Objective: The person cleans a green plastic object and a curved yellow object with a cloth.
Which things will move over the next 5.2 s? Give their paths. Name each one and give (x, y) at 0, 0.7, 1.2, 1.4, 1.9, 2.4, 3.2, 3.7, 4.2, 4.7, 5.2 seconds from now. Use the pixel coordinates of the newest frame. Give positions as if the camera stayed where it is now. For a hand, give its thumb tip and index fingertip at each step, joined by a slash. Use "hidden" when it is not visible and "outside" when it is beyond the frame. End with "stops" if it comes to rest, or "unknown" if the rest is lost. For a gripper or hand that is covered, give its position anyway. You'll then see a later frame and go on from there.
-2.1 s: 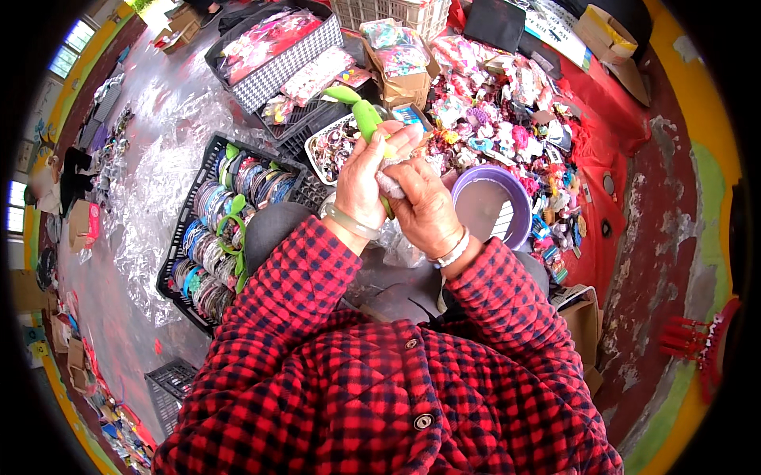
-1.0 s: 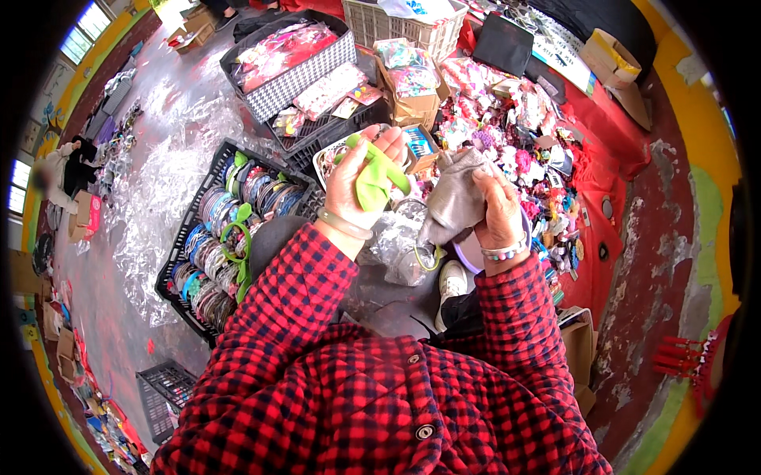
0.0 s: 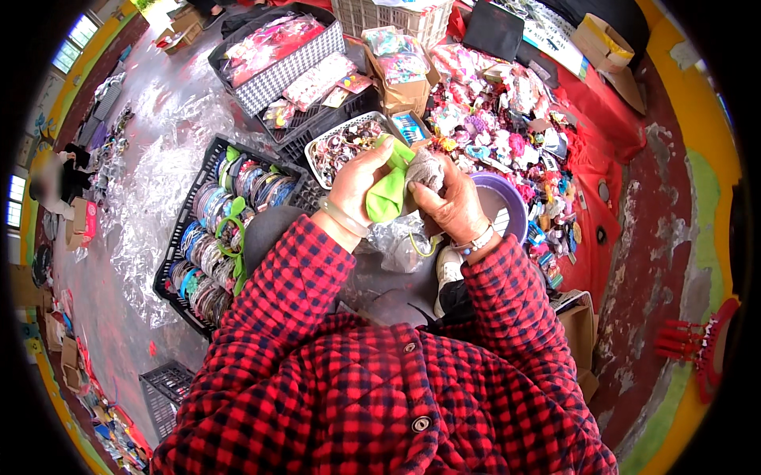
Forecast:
green headband with ears: (394, 172) (384, 168) (372, 159) (371, 157) (405, 163) (411, 157) (427, 175) (426, 154) (422, 178) (394, 168) (422, 148)
gray cloth: (424, 173) (427, 192) (422, 200) (429, 202) (468, 178) (428, 177) (459, 164) (436, 172) (439, 157) (403, 207) (434, 163)
left hand: (388, 139)/(413, 145) (371, 133)/(389, 139) (355, 124)/(370, 136) (354, 124)/(371, 136) (418, 180)/(428, 163) (427, 205)/(438, 197) (430, 214)/(446, 202) (430, 201)/(447, 185) (400, 145)/(442, 160) (388, 146)/(406, 143) (431, 190)/(439, 187)
right hand: (415, 186)/(418, 165) (422, 191)/(414, 181) (414, 209)/(405, 187) (420, 212)/(415, 198) (471, 167)/(469, 151) (435, 183)/(433, 164) (459, 166)/(460, 149) (440, 185)/(440, 168) (446, 166)/(445, 147) (412, 199)/(402, 192) (451, 172)/(449, 149)

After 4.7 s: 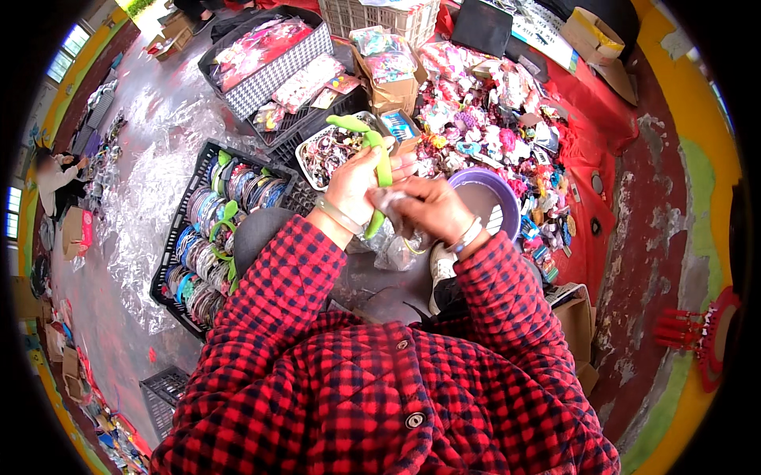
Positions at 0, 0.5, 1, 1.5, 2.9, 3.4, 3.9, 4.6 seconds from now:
green headband with ears: (382, 166) (409, 144) (412, 142) (399, 176) (156, 214) (193, 300) (203, 269) (188, 239)
gray cloth: (391, 204) (420, 159) (429, 176) (396, 160) (439, 208) (416, 222) (416, 230) (414, 239)
left hand: (375, 144)/(394, 140) (418, 186)/(427, 183) (408, 188)/(419, 181) (380, 142)/(410, 140) (153, 214)/(158, 196) (194, 298)/(193, 293) (220, 276)/(215, 267) (225, 234)/(214, 229)
right hand: (400, 196)/(391, 189) (438, 168)/(434, 145) (447, 165)/(435, 159) (415, 168)/(404, 147) (441, 170)/(428, 172) (407, 184)/(402, 189) (404, 198)/(403, 199) (404, 212)/(397, 210)

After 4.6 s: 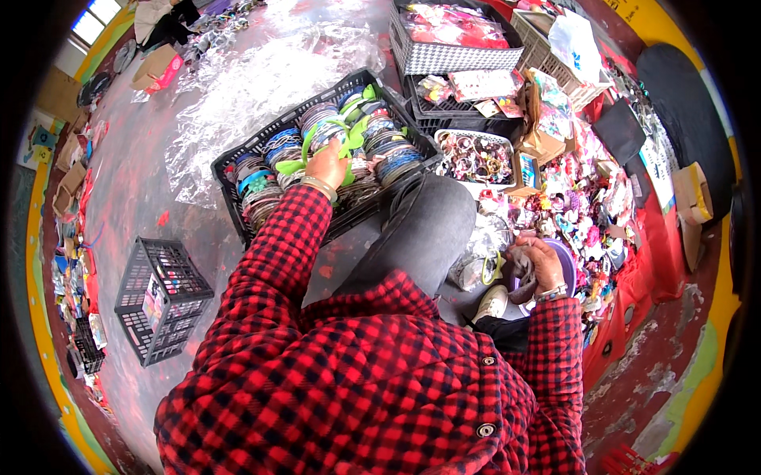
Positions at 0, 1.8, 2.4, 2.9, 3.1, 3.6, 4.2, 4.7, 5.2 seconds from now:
green headband with ears: (319, 140) hidden (380, 164) stops
gray cloth: (520, 273) hidden (575, 257) (565, 237) (562, 229) (573, 217) (550, 245) (570, 210) (564, 243)
yellow headband: (491, 268) (512, 234) (556, 216) (550, 200) (553, 188) (546, 178) (533, 168) (538, 186) (540, 224)
left hand: (347, 160)/(339, 149) (408, 127)/(402, 127) (543, 238)/(547, 235) (564, 223)/(562, 218) (558, 216)/(561, 209) (548, 210)/(546, 200) (538, 196)/(542, 189) (540, 226)/(542, 230) (548, 223)/(547, 227)
right hand: (525, 248)/(520, 243) (510, 246)/(512, 248) (593, 227)/(582, 220) (587, 218)/(579, 203) (582, 215)/(575, 200) (597, 224)/(591, 219) (574, 229)/(560, 224) (561, 229)/(568, 212) (571, 229)/(571, 227)

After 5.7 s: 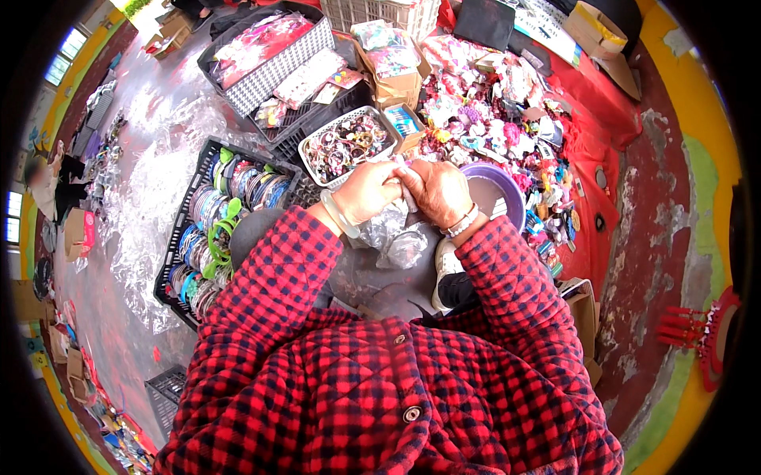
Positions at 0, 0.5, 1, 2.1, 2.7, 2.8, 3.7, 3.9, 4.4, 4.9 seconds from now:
gray cloth: (407, 188) (440, 189) (432, 193) (453, 185) (456, 191) (461, 179) (433, 157) (432, 156) (457, 161) (392, 168)
yellow headband: (411, 177) (419, 173) (412, 182) (425, 179) (430, 176) (428, 176) (383, 178) (391, 172) (368, 164) (381, 192)
left hand: (399, 188)/(408, 182) (396, 179)/(401, 177) (401, 189)/(409, 180) (407, 188)/(415, 183) (404, 190)/(406, 199) (400, 194)/(403, 201) (362, 140)/(378, 141) (388, 158)/(403, 150) (393, 168)/(402, 164) (407, 180)/(413, 167)
right hand: (399, 174)/(412, 177) (446, 149)/(439, 165) (431, 163)/(429, 177) (450, 154)/(450, 168) (467, 143)/(465, 164) (467, 139)/(462, 159) (454, 136)/(446, 116) (450, 140)/(445, 123) (479, 131)/(474, 122) (421, 162)/(409, 152)

